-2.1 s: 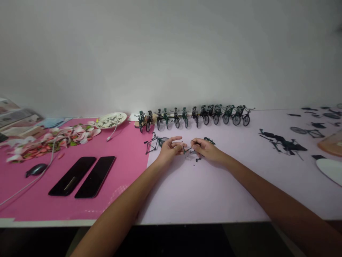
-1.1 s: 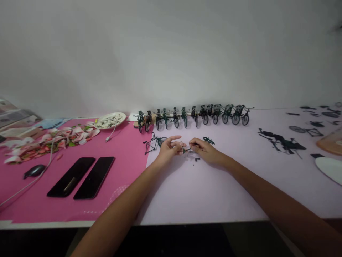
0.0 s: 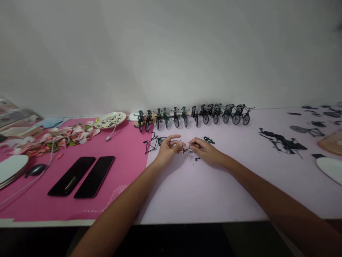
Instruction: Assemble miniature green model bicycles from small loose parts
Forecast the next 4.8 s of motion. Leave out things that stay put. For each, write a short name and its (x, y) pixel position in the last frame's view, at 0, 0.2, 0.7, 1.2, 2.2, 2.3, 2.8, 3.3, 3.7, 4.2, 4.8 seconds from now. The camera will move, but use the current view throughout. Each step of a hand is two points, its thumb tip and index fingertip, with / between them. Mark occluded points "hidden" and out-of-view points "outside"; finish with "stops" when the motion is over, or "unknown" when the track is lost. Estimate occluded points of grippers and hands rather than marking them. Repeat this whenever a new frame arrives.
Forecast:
left hand: (186, 142)/(180, 138) (187, 143)/(181, 138) (187, 143)/(182, 138) (184, 140)/(182, 138) (188, 147)/(184, 139) (187, 147)/(183, 139) (188, 147)/(183, 139) (188, 147)/(184, 141) (188, 147)/(184, 142) stops

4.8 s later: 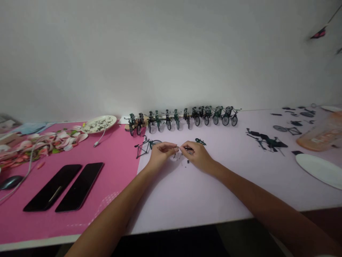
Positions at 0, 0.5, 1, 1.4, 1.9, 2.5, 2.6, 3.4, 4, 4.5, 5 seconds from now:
small dark screwdriver: (186, 148) (185, 148) (220, 117) (198, 138) (227, 130) (280, 115) (279, 115) (279, 114) (227, 130) (192, 141) (185, 147)
left hand: (180, 150)/(176, 147) (180, 150)/(175, 148) (175, 145)/(170, 143) (177, 147)/(173, 145) (177, 147)/(173, 145) (178, 150)/(175, 147) stops
right hand: (180, 149)/(181, 151) (179, 148)/(179, 152) (212, 119)/(215, 122) (196, 148)/(198, 147) unknown

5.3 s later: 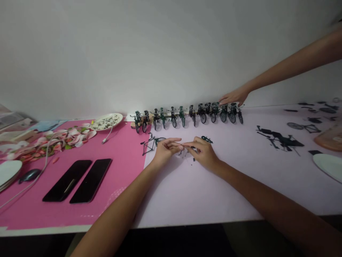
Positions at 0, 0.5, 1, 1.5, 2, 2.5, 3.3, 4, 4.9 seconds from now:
right hand: (187, 147)/(182, 145) (189, 148)/(183, 150) (187, 148)/(185, 150) (188, 147)/(185, 150) (189, 149)/(185, 151) (188, 150)/(186, 153) (189, 151)/(186, 152) (186, 150)/(186, 152) (187, 147)/(187, 149)

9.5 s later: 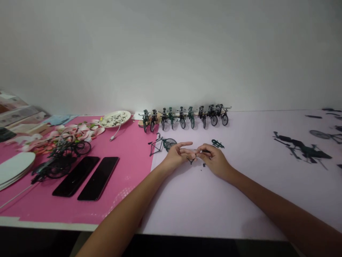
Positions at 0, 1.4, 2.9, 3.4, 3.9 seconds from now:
tiny black pedal crank: (191, 161) (192, 158) (191, 157) (192, 155) (194, 149)
left hand: (198, 157)/(193, 145) (199, 158)/(196, 149) (196, 154)/(193, 148) (196, 151)/(192, 148) (157, 139)/(151, 141)

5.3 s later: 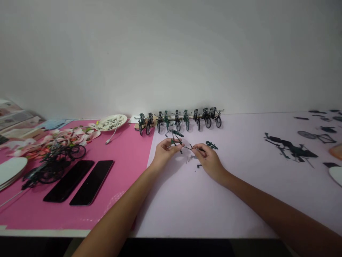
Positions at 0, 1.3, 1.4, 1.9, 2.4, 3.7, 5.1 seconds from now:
green miniature bicycle frame: (175, 138) (179, 141) (179, 141) (180, 142) (182, 142) stops
tiny black pedal crank: (190, 148) (189, 150) (189, 150) (188, 152) (187, 154) stops
left hand: (183, 146)/(178, 143) (189, 153)/(180, 149) (189, 153)/(181, 149) (189, 153)/(182, 149) (189, 153)/(184, 150) (191, 154)/(185, 152) (190, 155)/(186, 153)

